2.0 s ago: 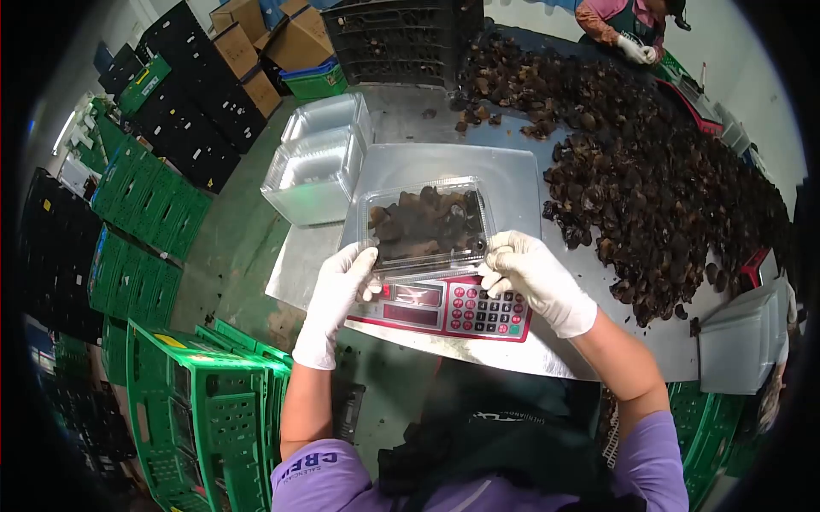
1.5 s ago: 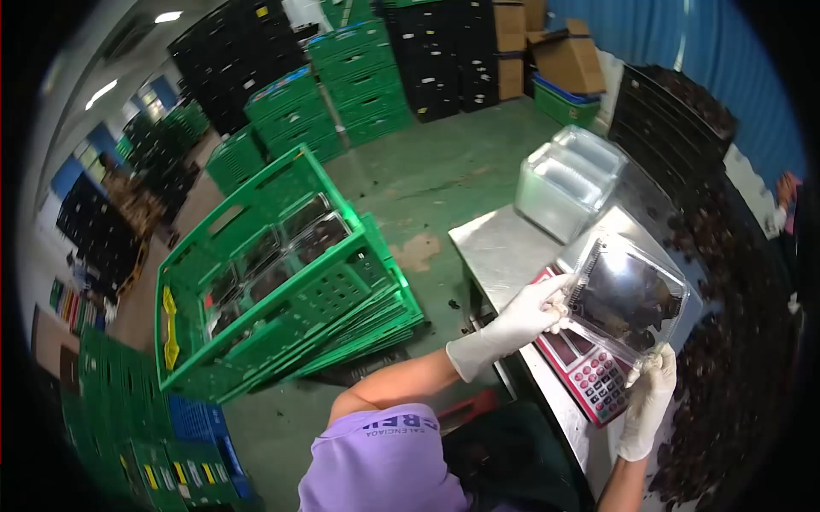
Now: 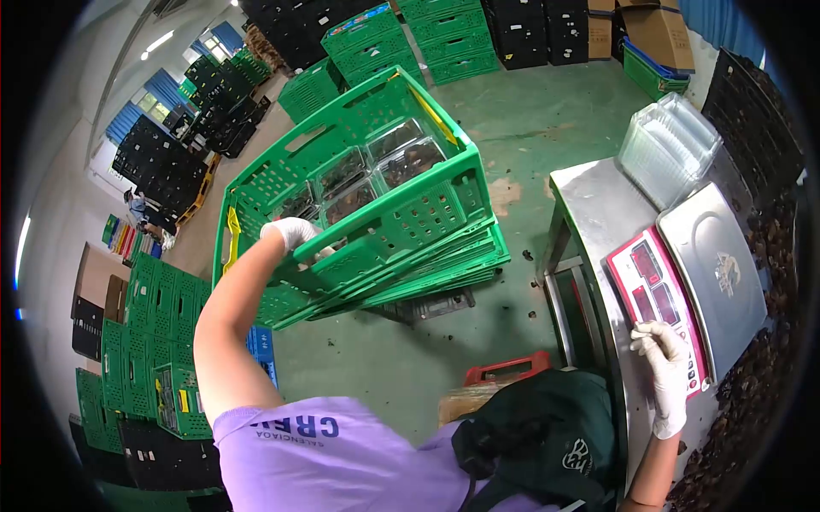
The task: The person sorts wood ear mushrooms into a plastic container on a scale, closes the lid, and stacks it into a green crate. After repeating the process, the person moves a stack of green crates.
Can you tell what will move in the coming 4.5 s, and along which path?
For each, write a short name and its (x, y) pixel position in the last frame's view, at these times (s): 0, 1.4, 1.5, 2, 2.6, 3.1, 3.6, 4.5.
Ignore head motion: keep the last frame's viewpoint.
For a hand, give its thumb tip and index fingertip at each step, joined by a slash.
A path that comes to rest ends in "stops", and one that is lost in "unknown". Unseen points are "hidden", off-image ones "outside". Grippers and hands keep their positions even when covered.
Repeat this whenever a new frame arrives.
clear lidded container filled with mushrooms: (323, 246) (313, 213) (314, 212) (311, 211) hidden hidden hidden hidden
left hand: (328, 259)/(325, 259) (329, 257)/(323, 265) (329, 257)/(323, 265) (319, 258)/(312, 267) (311, 257)/(305, 268) (308, 254)/(302, 266) (311, 248)/(305, 261) (358, 126)/(351, 125)
right hand: (643, 340)/(638, 331) (677, 349)/(674, 340) (679, 350)/(677, 341) (700, 367)/(698, 359) (703, 374)/(701, 366) (701, 376)/(700, 366) (702, 376)/(701, 367) (699, 423)/(702, 412)

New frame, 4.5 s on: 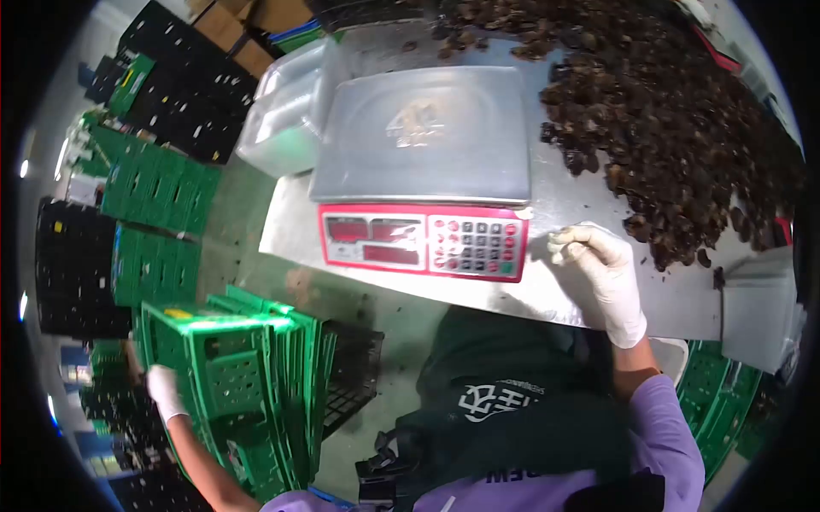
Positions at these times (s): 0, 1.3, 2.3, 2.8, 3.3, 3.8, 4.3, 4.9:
empty clear clamshell container: (287, 100) (325, 8) (449, 124) stops
small dark wood ear mushroom piece: hidden (603, 251) (697, 314) (666, 291) hidden hidden hidden hidden
small dark wood ear mushroom piece: hidden hidden (608, 182) (630, 254) (624, 249) (613, 242) hidden hidden
left hand: (167, 369)/(165, 372) (327, 78)/(327, 78) (613, 189)/(611, 170) (624, 270)/(634, 217) (622, 257)/(630, 238) (608, 256)/(616, 237) (637, 214)/(641, 197) (615, 194)/(616, 192)
right hand: (567, 253)/(555, 244) (595, 259)/(604, 233) (701, 298)/(694, 290) (659, 282)/(661, 267) (646, 259)/(653, 246) (673, 251)/(674, 244) (700, 402)/(700, 402) (690, 378)/(707, 359)

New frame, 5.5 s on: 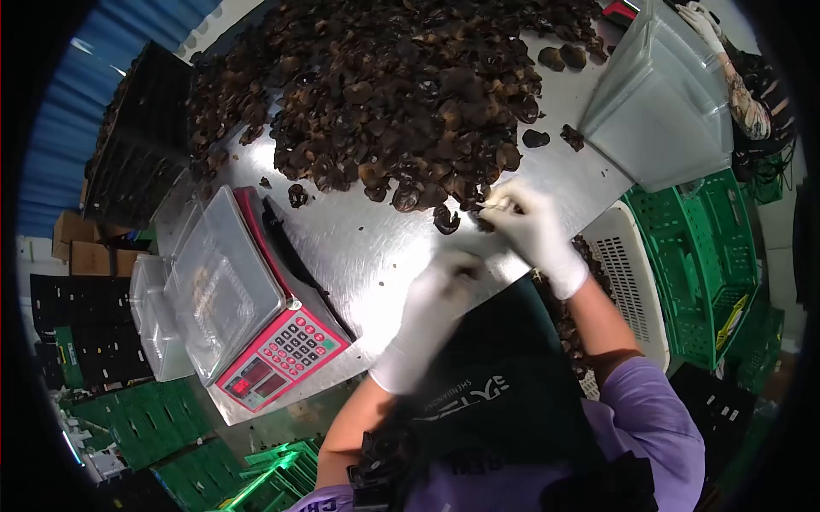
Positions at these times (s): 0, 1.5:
large wood ear mushroom cluster: (484, 218) (537, 218)
small brown wood ear mushroom piece: (466, 271) (475, 251)
left hand: (459, 279)/(464, 258) (466, 230)/(482, 223)
right hand: (486, 215)/(489, 207) (538, 188)/(522, 180)

